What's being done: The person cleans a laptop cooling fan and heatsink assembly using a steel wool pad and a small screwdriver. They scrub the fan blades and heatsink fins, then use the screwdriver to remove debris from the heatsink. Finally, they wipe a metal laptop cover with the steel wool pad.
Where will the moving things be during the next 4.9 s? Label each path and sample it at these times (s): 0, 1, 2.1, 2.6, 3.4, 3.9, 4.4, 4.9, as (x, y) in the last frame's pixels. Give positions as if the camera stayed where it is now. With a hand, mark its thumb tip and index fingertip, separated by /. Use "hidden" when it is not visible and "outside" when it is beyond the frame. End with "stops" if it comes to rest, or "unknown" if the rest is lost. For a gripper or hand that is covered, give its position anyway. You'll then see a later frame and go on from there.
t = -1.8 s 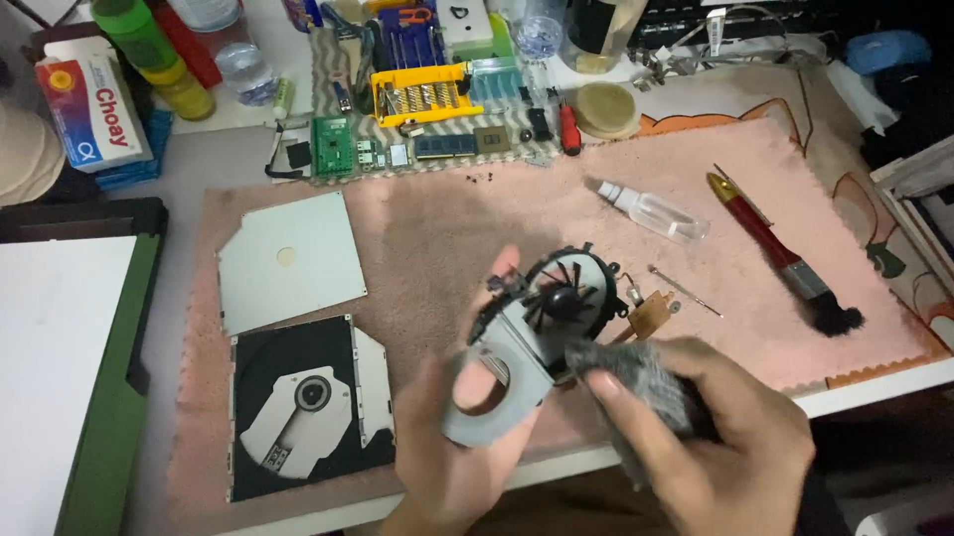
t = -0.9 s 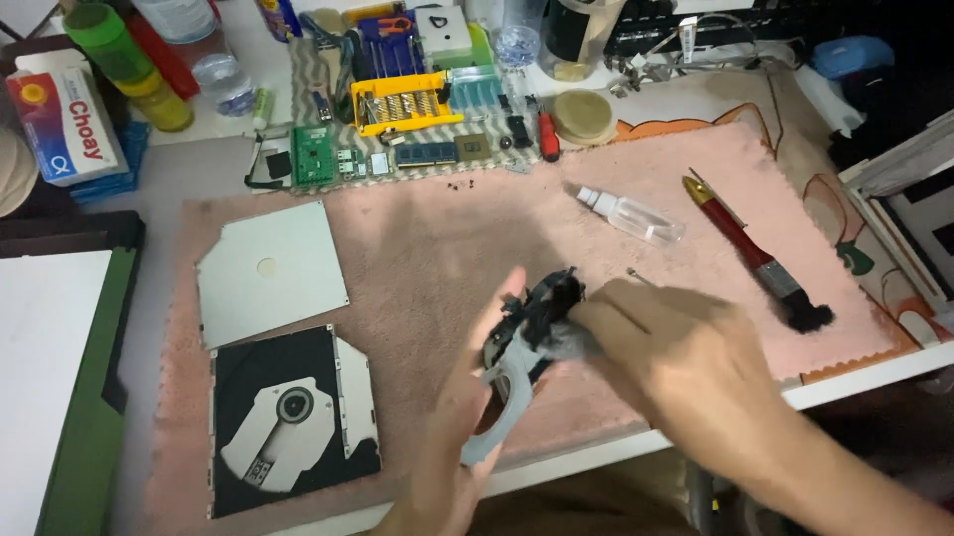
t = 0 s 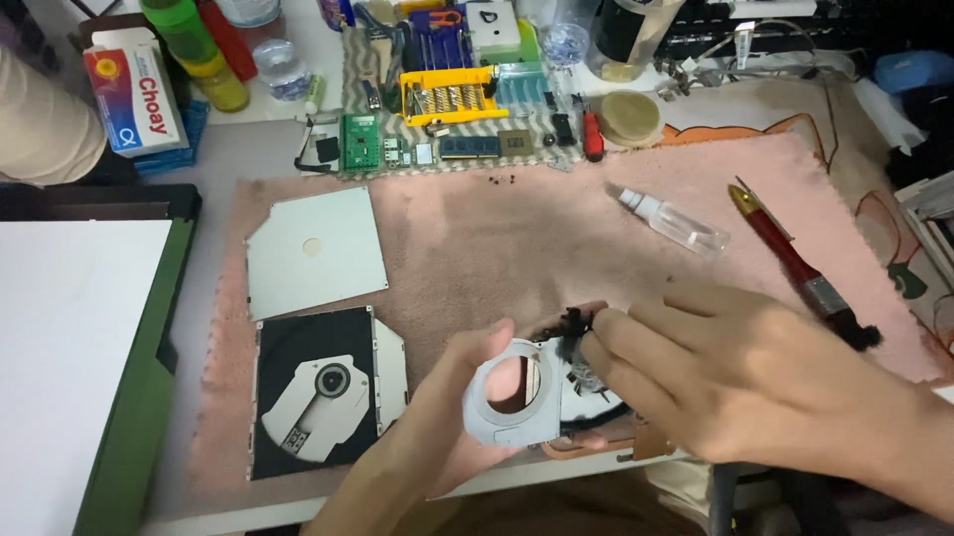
laptop cooling fan with copper heatsink: (569, 387) (568, 344) (563, 337) (544, 398) (533, 412) (563, 335) (568, 327) (550, 306)
grey steel wool pad: (587, 372) (606, 365) (612, 349) (668, 305) (723, 292) (759, 283) (703, 335) (586, 333)
left hand: (519, 332)/(577, 353) (662, 348)/(690, 338) (489, 296)/(575, 294) (500, 318)/(530, 370) (523, 310)/(604, 360) (444, 318)/(479, 343) (468, 304)/(554, 263) (498, 352)/(549, 273)
right hand: (604, 364)/(612, 349) (637, 345)/(615, 332) (639, 317)/(623, 323) (590, 407)/(602, 380) (571, 411)/(595, 397) (713, 285)/(724, 252) (665, 329)/(677, 323) (566, 324)/(570, 313)

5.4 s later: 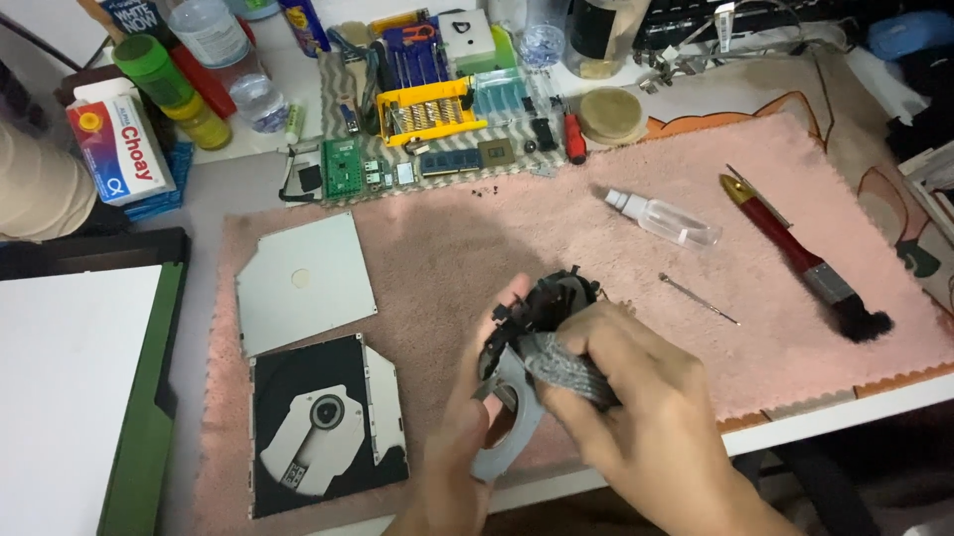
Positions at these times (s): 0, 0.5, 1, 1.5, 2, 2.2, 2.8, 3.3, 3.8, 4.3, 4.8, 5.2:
laptop cooling fan with copper heatsink: (534, 325) (541, 329) (528, 326) (522, 327) (531, 332) (536, 338) (519, 342) (540, 361) (551, 365) (568, 349) (572, 356) (574, 361)
grey steel wool pad: (566, 368) (572, 380) (572, 355) (677, 355) (762, 313) (760, 317) (663, 288) stops
left hand: (478, 400)/(520, 289) (470, 386)/(524, 282) (495, 384)/(525, 290) (425, 343)/(503, 270) (411, 350)/(503, 279) (411, 358)/(516, 274) (519, 366)/(494, 274) (543, 364)/(524, 287) (558, 374)/(533, 307) (533, 358)/(528, 314) (532, 365)/(525, 367) (531, 366)/(545, 367)
right hand: (546, 372)/(565, 365) (562, 392)/(564, 364) (536, 343)/(547, 334) (642, 339)/(662, 337) (742, 278)/(753, 286) (737, 282)/(751, 294) (643, 309)/(669, 256) (650, 359)/(631, 323) (622, 364)/(612, 335) (635, 343)/(625, 326) (637, 348)/(627, 336) (639, 352)/(634, 344)

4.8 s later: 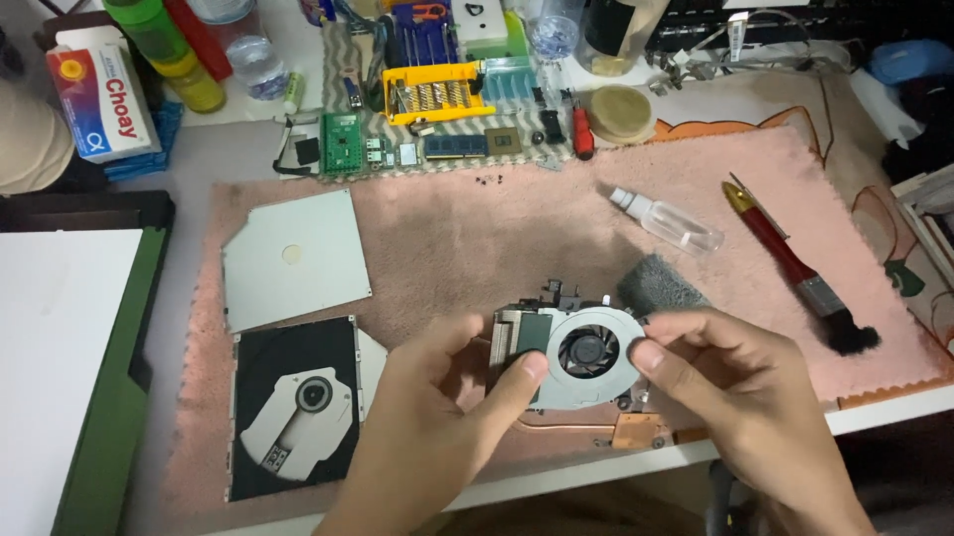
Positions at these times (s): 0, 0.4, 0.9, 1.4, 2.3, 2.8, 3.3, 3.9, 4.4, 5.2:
laptop cooling fan with copper heatsink: (575, 356) (577, 360) (568, 359) (571, 364) (527, 348) (515, 336) stops
left hand: (538, 363)/(529, 364) (537, 363)/(550, 365) (530, 357)/(517, 384) (534, 361)/(527, 381) (442, 367)/(441, 335) (485, 413)/(489, 385) (494, 372)/(487, 320) (520, 383)/(501, 356) (518, 327)/(515, 287) (489, 332)/(502, 287)
right hand: (640, 352)/(631, 339) (642, 356)/(636, 347) (629, 353)/(619, 344) (635, 357)/(626, 347) (521, 302)/(514, 305) (502, 290)/(498, 294) (533, 264)/(529, 250) (647, 273)/(639, 254) (561, 184)/(546, 169) (504, 186)/(490, 178)

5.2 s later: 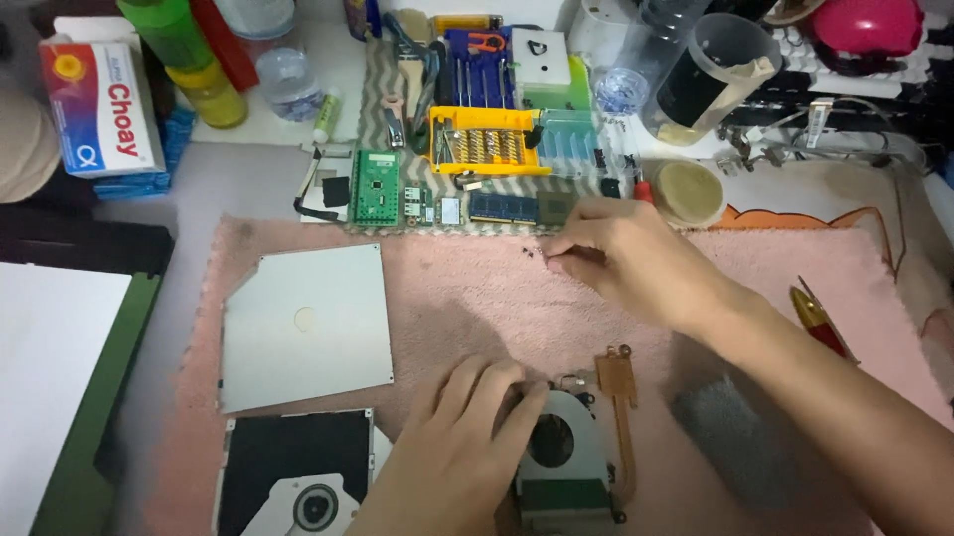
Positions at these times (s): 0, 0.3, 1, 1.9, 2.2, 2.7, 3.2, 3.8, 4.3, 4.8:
tiny dark screw: (546, 256) (552, 256) (618, 435) (624, 384) (612, 383) (619, 387) (584, 411) stops
left hand: (521, 442)/(542, 391) outside/(547, 390) outside/(550, 402) outside/(561, 394) outside/(558, 393) outside/(560, 399) (591, 535)/(559, 399) (589, 515)/(557, 394) (591, 526)/(558, 395) (584, 527)/(559, 397)
right hand: (556, 269)/(541, 257) (566, 271)/(568, 274) (633, 448)/(633, 445) (638, 387)/(632, 374) (627, 385)/(617, 371) (631, 398)/(621, 376) (611, 420)/(586, 404) (611, 425)/(591, 406) (598, 418)/(586, 401) (603, 420)/(587, 405)

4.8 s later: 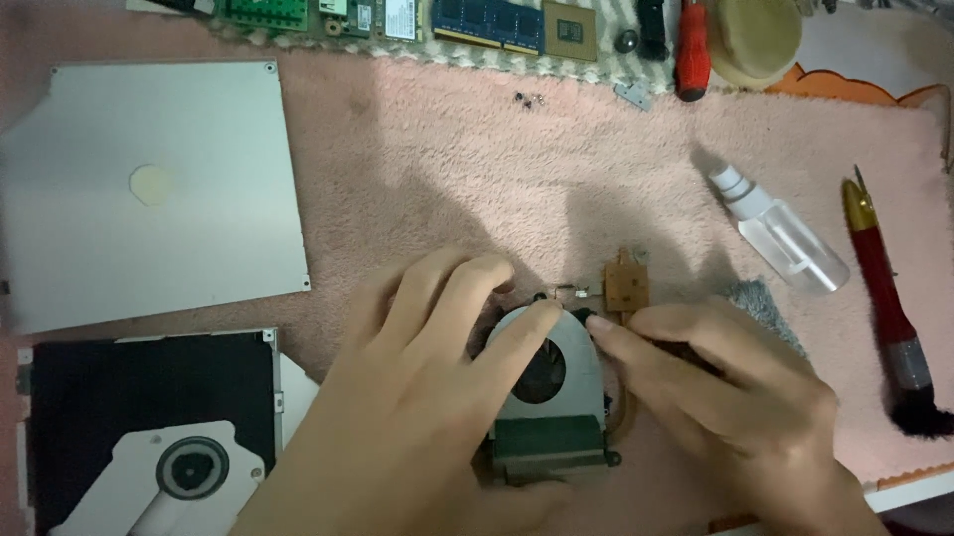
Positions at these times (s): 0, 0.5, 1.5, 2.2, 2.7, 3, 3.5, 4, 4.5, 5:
small thin metal screwdriver: hidden hidden hidden (864, 375) (847, 354) outside (675, 311) (670, 313) stops
left hand: (577, 477)/(557, 314) (583, 491)/(561, 313) (414, 332)/(439, 309) (423, 276)/(386, 272) (477, 365)/(542, 299) (558, 476)/(541, 299) (560, 484)/(554, 302) (572, 482)/(557, 304) (557, 491)/(554, 305) (562, 486)/(554, 308)
right hand: (614, 346)/(595, 325) (712, 330)/(702, 294) (886, 387)/(869, 338) (891, 420)/(866, 443) (846, 365)/(831, 355) (921, 364)/outside (676, 334)/(687, 288) (663, 334)/(676, 284) stops

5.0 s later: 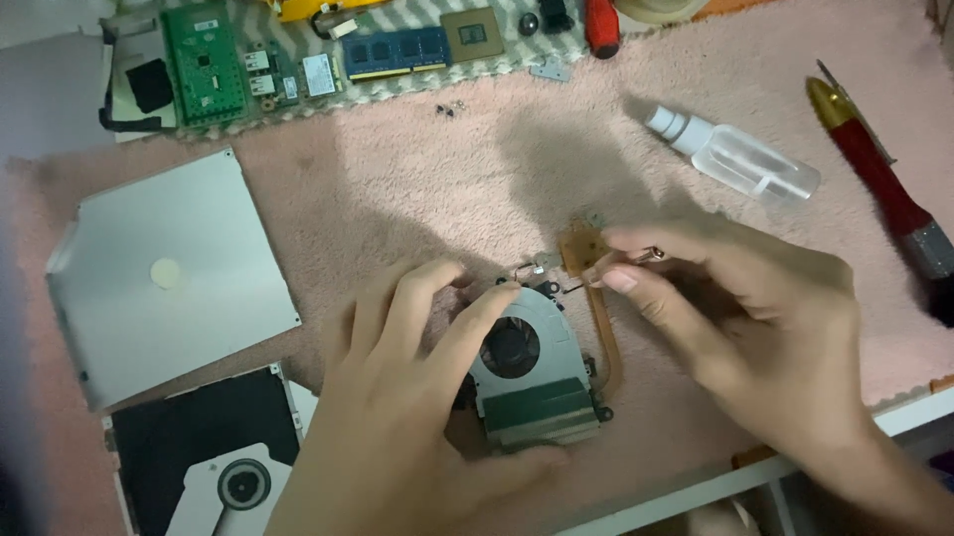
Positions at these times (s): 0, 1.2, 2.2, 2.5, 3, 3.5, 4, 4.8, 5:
left hand: (562, 452)/(516, 293) (559, 462)/(519, 293) (563, 459)/(518, 296) (564, 458)/(517, 294) (565, 463)/(517, 294) (566, 460)/(521, 292) (582, 469)/(550, 308) (580, 465)/(557, 312) (585, 464)/(558, 309)

